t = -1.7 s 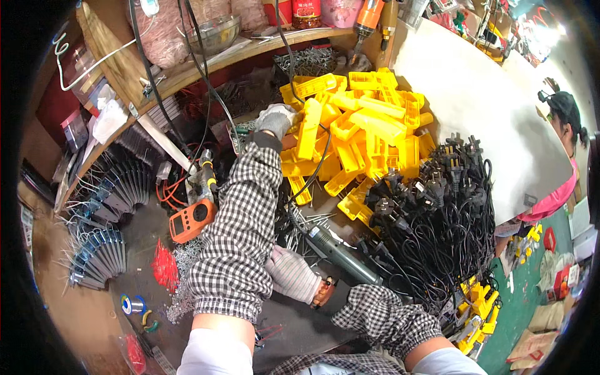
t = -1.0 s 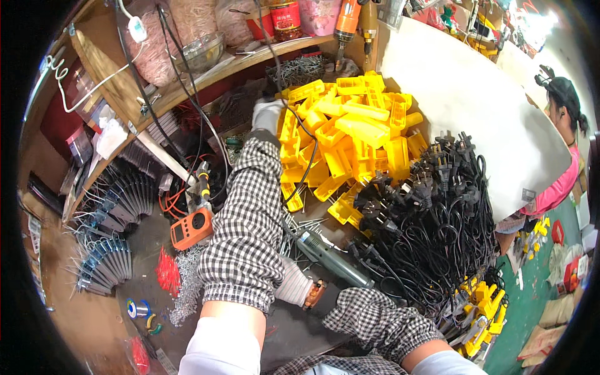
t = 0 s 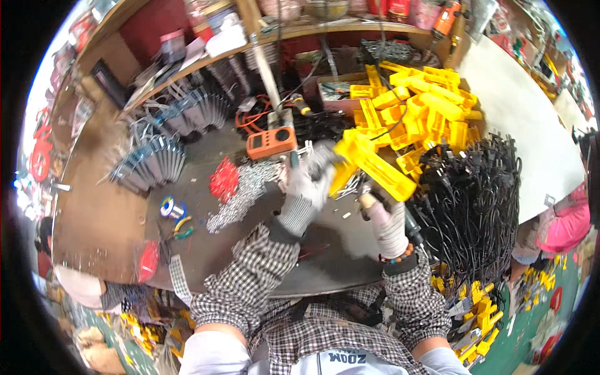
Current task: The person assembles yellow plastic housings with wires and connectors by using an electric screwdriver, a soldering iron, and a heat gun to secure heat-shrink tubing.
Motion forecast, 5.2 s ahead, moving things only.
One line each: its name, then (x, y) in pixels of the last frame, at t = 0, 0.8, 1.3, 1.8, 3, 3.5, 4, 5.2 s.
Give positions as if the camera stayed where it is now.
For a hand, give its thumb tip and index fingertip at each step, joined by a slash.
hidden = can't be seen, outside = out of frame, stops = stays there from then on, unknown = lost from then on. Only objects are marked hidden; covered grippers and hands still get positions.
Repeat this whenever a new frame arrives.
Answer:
yellow plastic housing: (361, 157) (296, 229) (290, 219) (326, 222) (309, 255) (306, 255) (304, 257) (306, 250)
perforated gray metal heating plate: hidden hidden hidden (298, 245) (254, 267) (245, 266) (243, 267) (263, 266)
dark green electric screwdriver: (409, 221) (409, 221) (409, 221) (409, 221) (409, 221) (413, 196) (364, 222) (364, 225)
left hand: (331, 167)/(338, 151) (280, 260)/(281, 240) (274, 251)/(271, 235) (298, 259)/(282, 218) (300, 270)/(306, 240) (294, 268)/(300, 241) (296, 268)/(300, 241) (244, 223)/(243, 222)
right hand: (361, 197)/(360, 194) (308, 225)/(313, 212) (288, 232)/(291, 222) (339, 231)/(331, 220) (329, 257)/(326, 247) (411, 191)/(405, 170) (380, 198)/(372, 198) (384, 198)/(375, 200)

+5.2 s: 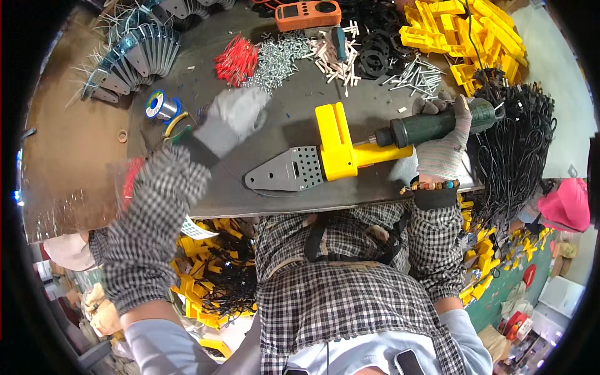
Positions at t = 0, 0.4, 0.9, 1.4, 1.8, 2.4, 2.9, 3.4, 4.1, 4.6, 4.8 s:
perforated gray metal heating plate: (286, 172) (299, 174) (301, 174) (301, 170) (301, 168) (285, 170) (285, 170) (285, 170) (282, 164) stops
dark green electric screwdriver: (433, 125) (428, 125) (428, 127) (430, 125) (429, 122) (445, 123) (445, 149) (435, 152) stops
left hand: (261, 114)/(260, 113) (306, 159)/(303, 151) (305, 159)/(303, 152) (328, 182)/(313, 147) (329, 183)/(306, 150) (269, 105)/(272, 97) (275, 114)/(277, 107) (302, 177)/(299, 174) (305, 177)/(301, 173) (314, 182)/(307, 175) (316, 181)/(309, 175)
right hand: (462, 99)/(448, 99) (459, 99)/(445, 98) (460, 104)/(445, 105) (463, 102)/(447, 101) (456, 101)/(448, 99) (477, 100)/(456, 91) (473, 129)/(456, 123) (468, 131)/(450, 124) (471, 135)/(452, 124) (469, 131)/(451, 122) (468, 131)/(451, 128)

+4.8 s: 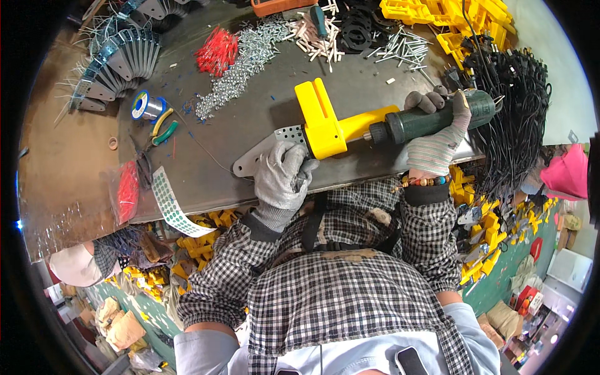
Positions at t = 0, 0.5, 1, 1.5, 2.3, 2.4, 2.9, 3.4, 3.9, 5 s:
yellow plastic housing: (328, 128) (329, 126) (329, 136) (314, 130) (319, 121) stops
perforated gray metal heating plate: (271, 145) (272, 145) (282, 150) (276, 143) (264, 125) stops
dark green electric screwdriver: (429, 120) (432, 126) (446, 60) (433, 69) stops
black power cord: hidden hidden hidden hidden (510, 127) (495, 112) (427, 104) (428, 103) (426, 100) (425, 99)
short white insulating sleeve: hidden hidden hidden hidden hidden hidden hidden hidden (315, 101) (317, 121)
left hand: (310, 163)/(302, 155) (306, 162)/(303, 153) (278, 165)/(274, 135) (288, 101)/(282, 90) (324, 165)/(311, 97) (393, 186)/(387, 128) (340, 151)/(337, 156) (307, 49)/(311, 44) (308, 98)/(308, 90) (314, 125)/(310, 114)
right hand: (462, 96)/(445, 95) (468, 114)/(447, 100) (430, 70)/(443, 63) (347, 109)/(328, 90) (508, 126)/(508, 126) (505, 113)/(494, 108) (363, 201)/(356, 180) (366, 178)/(360, 168) (355, 132)/(354, 126) (335, 133)/(348, 130)

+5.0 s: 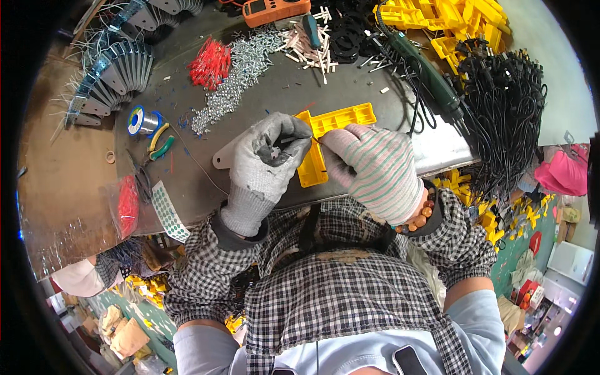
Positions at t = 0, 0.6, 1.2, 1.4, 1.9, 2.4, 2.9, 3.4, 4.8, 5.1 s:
black power cord: (418, 114) (416, 116) (416, 109) (418, 98) (421, 100) (421, 107) (420, 110) (418, 113) (415, 109) (412, 106)
short white insulating sleeve: (312, 138) (317, 146) (335, 129) (366, 100) (359, 94) (363, 111) (350, 120) (342, 125) hidden (348, 131)
short white insulating sleeve: hidden hidden hidden hidden (314, 93) (306, 119) (320, 135) (321, 139) hidden hidden
left hand: (309, 142)/(305, 131) (305, 149)/(303, 138) (281, 51)/(279, 42) (277, 51)/(275, 42) (290, 90)/(305, 85) (299, 120)/(298, 109) (312, 134)/(311, 120) (310, 138)/(309, 123) (180, 107)/(181, 103) (201, 83)/(199, 80)
right hand: (330, 149)/(342, 146) (334, 157)/(342, 148) (348, 151)/(349, 139) (359, 127)/(364, 122) (352, 113)/(350, 113) (346, 134)/(358, 123) (341, 139)/(354, 129) (334, 142)/(346, 133) (382, 143)/(372, 132) (370, 146)/(359, 132)

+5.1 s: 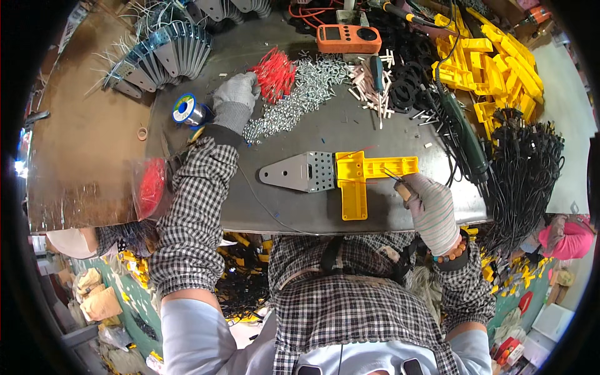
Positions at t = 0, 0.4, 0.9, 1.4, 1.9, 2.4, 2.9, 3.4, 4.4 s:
black power cord: (453, 167) (458, 165) (463, 176) (453, 174) (450, 170) (446, 168) (445, 171) (440, 170) (445, 172)
short white insulating sleeve: (394, 175) (411, 162) (426, 165) hidden hidden hidden hidden hidden hidden
indicator light with red wires: (257, 84) (287, 115) (385, 179) (375, 197) (352, 141) (351, 150) (346, 157) (344, 158) (334, 158)
left hand: (259, 88)/(257, 85) (290, 122)/(282, 119) (376, 184)/(378, 175) (373, 199)/(368, 198) (347, 149)/(345, 138) (363, 161)/(360, 155) (343, 161)/(343, 156) (339, 159)/(342, 154) (348, 160)/(347, 152)
right hand: (409, 193)/(403, 179) (392, 172)/(393, 164) (398, 175)/(393, 169) (400, 189)/(399, 183) (384, 171)/(383, 160) (381, 170)/(380, 156) (370, 173)/(371, 164) (359, 169)/(356, 152) (358, 166)/(362, 153)

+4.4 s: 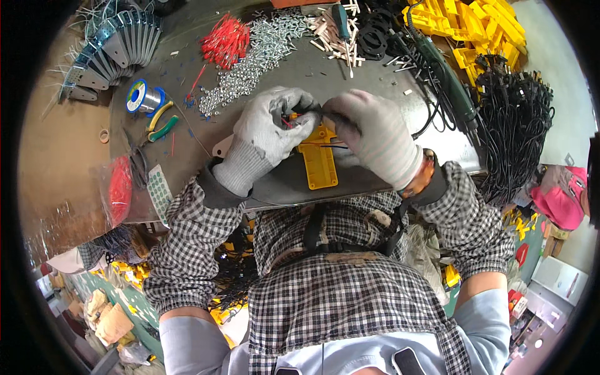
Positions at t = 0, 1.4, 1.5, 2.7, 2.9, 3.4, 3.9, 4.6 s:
indicator light with red wires: (298, 117) (309, 135) (306, 128) (303, 113) (300, 116) (307, 121) (306, 131) (304, 140)
left hand: (314, 117)/(313, 108) (324, 112)/(327, 104) (326, 114)/(328, 105) (301, 136)/(301, 128) (300, 127)/(298, 124) (307, 142)/(310, 131) (300, 144)/(302, 135) (298, 145)/(301, 135)
right hand: (327, 122)/(330, 107) (342, 120)/(337, 118) (344, 122)/(337, 123) (336, 155)/(332, 145) (334, 153)/(327, 143) (326, 148)/(325, 136) (319, 151)/(318, 130) (315, 146)/(313, 129)

